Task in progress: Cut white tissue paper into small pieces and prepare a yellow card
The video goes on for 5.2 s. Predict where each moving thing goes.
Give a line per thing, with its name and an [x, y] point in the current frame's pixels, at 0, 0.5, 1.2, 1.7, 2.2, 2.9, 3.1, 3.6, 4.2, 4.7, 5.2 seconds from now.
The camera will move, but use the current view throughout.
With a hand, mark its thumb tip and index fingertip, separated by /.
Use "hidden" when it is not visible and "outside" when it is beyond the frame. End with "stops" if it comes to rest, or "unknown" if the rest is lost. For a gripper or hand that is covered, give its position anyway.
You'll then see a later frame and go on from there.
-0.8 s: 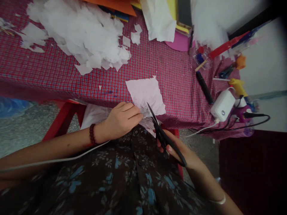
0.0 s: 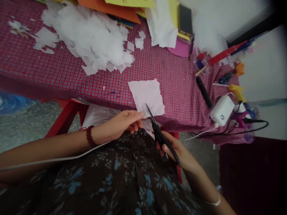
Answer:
black-handled scissors: [159, 133] [157, 129] [153, 125] [150, 117] [150, 118] [153, 128] [149, 130] [131, 94] [120, 67] [121, 64] [123, 78]
white tissue sheet: [147, 97] [144, 104] [141, 104] [142, 102] [144, 101] [147, 93] stops
white tissue strip: hidden hidden hidden hidden hidden [111, 110] [107, 103] [86, 72] [71, 27] [82, 42] [93, 47]
left hand: [145, 115]/[142, 125] [146, 124]/[143, 132] [145, 121]/[142, 127] [140, 117]/[139, 122] [141, 117]/[140, 123] [108, 117]/[119, 106] [103, 111]/[111, 101] [85, 81]/[93, 74] [73, 19]/[65, 22] [86, 37]/[79, 39] [94, 44]/[89, 41]
right hand: [161, 146]/[153, 136] [161, 141]/[148, 131] [157, 136]/[151, 133] [156, 126]/[149, 130] [152, 124]/[150, 129] [164, 142]/[146, 132] [159, 145]/[142, 133] [139, 103]/[129, 108] [125, 68]/[118, 86] [123, 65]/[123, 86] [116, 89]/[119, 83]

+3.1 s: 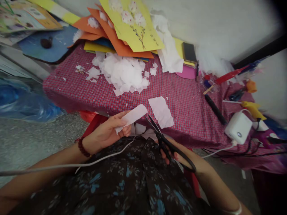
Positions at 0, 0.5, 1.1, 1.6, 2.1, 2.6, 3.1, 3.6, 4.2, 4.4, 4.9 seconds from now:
black-handled scissors: [164, 142] [151, 111] [144, 92] [144, 89] [143, 98] [147, 96] [144, 90] [140, 91] [140, 90] [148, 86] [182, 103]
white tissue strip: [132, 117] [123, 96] [115, 70] [119, 77] [125, 79] [127, 78] [121, 78] [113, 70] [119, 74] [117, 65] hidden
left hand: [130, 123]/[134, 115] [122, 102]/[126, 97] [118, 67]/[112, 68] [122, 74]/[117, 75] [127, 78]/[123, 76] [128, 78]/[124, 75] [121, 77]/[118, 74] [114, 64]/[110, 62] [121, 70]/[116, 68] [117, 64]/[114, 62] [130, 76]/[133, 75]
right hand: [174, 155]/[157, 145] [158, 118]/[148, 121] [149, 94]/[140, 104] [147, 91]/[143, 104] [138, 107]/[139, 101] [141, 101]/[142, 102] [142, 93]/[143, 100] [138, 98]/[141, 106] [142, 94]/[141, 102] [156, 88]/[145, 100] [191, 110]/[169, 108]

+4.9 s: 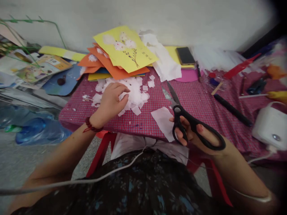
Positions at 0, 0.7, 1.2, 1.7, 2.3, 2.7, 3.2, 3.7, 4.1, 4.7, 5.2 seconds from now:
black-handled scissors: [185, 116] [219, 144] [216, 148] [201, 165] [191, 165] [198, 170] [191, 158] [190, 157] [187, 158] [182, 151] [180, 148]
white tissue sheet: [164, 122] [169, 124] [167, 119] [157, 128] [159, 120] [158, 124] [158, 124] [159, 127] [158, 128] [161, 132] [164, 135]
left hand: [128, 96]/[131, 95] [164, 111]/[171, 98] [161, 110]/[164, 99] [151, 129]/[151, 115] [149, 113]/[155, 102] [166, 152]/[165, 156] [168, 139]/[170, 146] [168, 142]/[170, 149] [169, 142]/[167, 150] [172, 151]/[172, 157] [175, 158]/[177, 163]
right hand: [196, 125]/[173, 123] [235, 163]/[204, 144] [231, 166]/[199, 146] [212, 183]/[192, 169] [201, 183]/[185, 166] [213, 189]/[190, 171] [203, 174]/[184, 162] [197, 170]/[184, 161] [199, 178]/[182, 161] [191, 163]/[183, 160] [190, 163]/[182, 161]

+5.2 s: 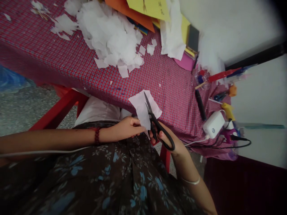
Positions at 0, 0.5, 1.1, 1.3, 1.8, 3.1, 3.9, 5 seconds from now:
black-handled scissors: [155, 122] [155, 122] [155, 125] [162, 118] [151, 133] [145, 134] [142, 122] [139, 125]
white tissue sheet: [145, 107] [146, 106] [159, 96] stops
white tissue strip: hidden hidden [142, 116] [143, 116] [123, 105] [124, 102] [122, 101] [117, 99]
left hand: [147, 130]/[146, 134] [145, 117]/[145, 119] [145, 120]/[144, 126] [145, 121]/[145, 124] [121, 110]/[118, 111] [116, 108]/[115, 108] [113, 106]/[114, 106] [106, 106]/[108, 104]
right hand: [159, 134]/[151, 133] [160, 135]/[150, 129] [156, 132]/[151, 131] [168, 126]/[156, 121] [158, 150]/[142, 131] [155, 153]/[139, 134] [146, 134]/[137, 124] [146, 139]/[131, 125]

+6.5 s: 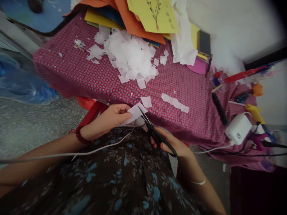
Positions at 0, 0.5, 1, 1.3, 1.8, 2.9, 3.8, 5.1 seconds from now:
black-handled scissors: [154, 131] [152, 132] [155, 126] [155, 124] [158, 129] [152, 130] [153, 130] [184, 96]
white tissue strip: [135, 113] [137, 114] [137, 109] [137, 109] [134, 105] [136, 109] [134, 108] [155, 71]
left hand: [134, 117]/[132, 117] [135, 118]/[134, 118] [134, 115]/[133, 115] [134, 113]/[131, 114] [134, 110]/[131, 111] [134, 114]/[132, 115] [134, 112]/[130, 113] [151, 76]/[151, 75]
right hand: [161, 148]/[147, 131] [158, 146]/[146, 134] [161, 138]/[150, 128] [158, 136]/[150, 126] [165, 146]/[150, 126] [157, 144]/[147, 131] [159, 145]/[149, 133] [201, 116]/[171, 99]

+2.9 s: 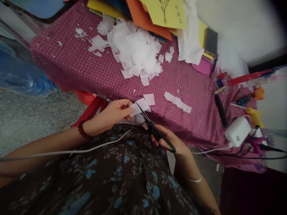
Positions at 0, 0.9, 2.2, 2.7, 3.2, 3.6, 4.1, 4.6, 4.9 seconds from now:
black-handled scissors: [153, 128] [155, 129] [191, 95] [198, 73] [199, 74] [200, 75] [212, 68] [236, 64] [244, 63]
white tissue sheet: [178, 102] [178, 102] [178, 102] [178, 102] [178, 102] [178, 102] [178, 102] [184, 105] [193, 100]
white tissue strip: [139, 107] [136, 105] [161, 68] [165, 43] [173, 18] hidden hidden hidden hidden
small white tissue square: hidden hidden [148, 99] [148, 99] [148, 99] [148, 99] [156, 69] hidden hidden
left hand: [136, 112]/[134, 113] [136, 109]/[132, 111] [156, 73]/[156, 71] [169, 56]/[174, 42] [174, 28]/[170, 32] [157, 78]/[168, 69] [163, 73]/[160, 73] [183, 104]/[183, 99] [190, 101]/[186, 98]
right hand: [158, 143]/[148, 129] [161, 145]/[150, 131] [208, 117]/[175, 98] [218, 87]/[185, 85] unknown

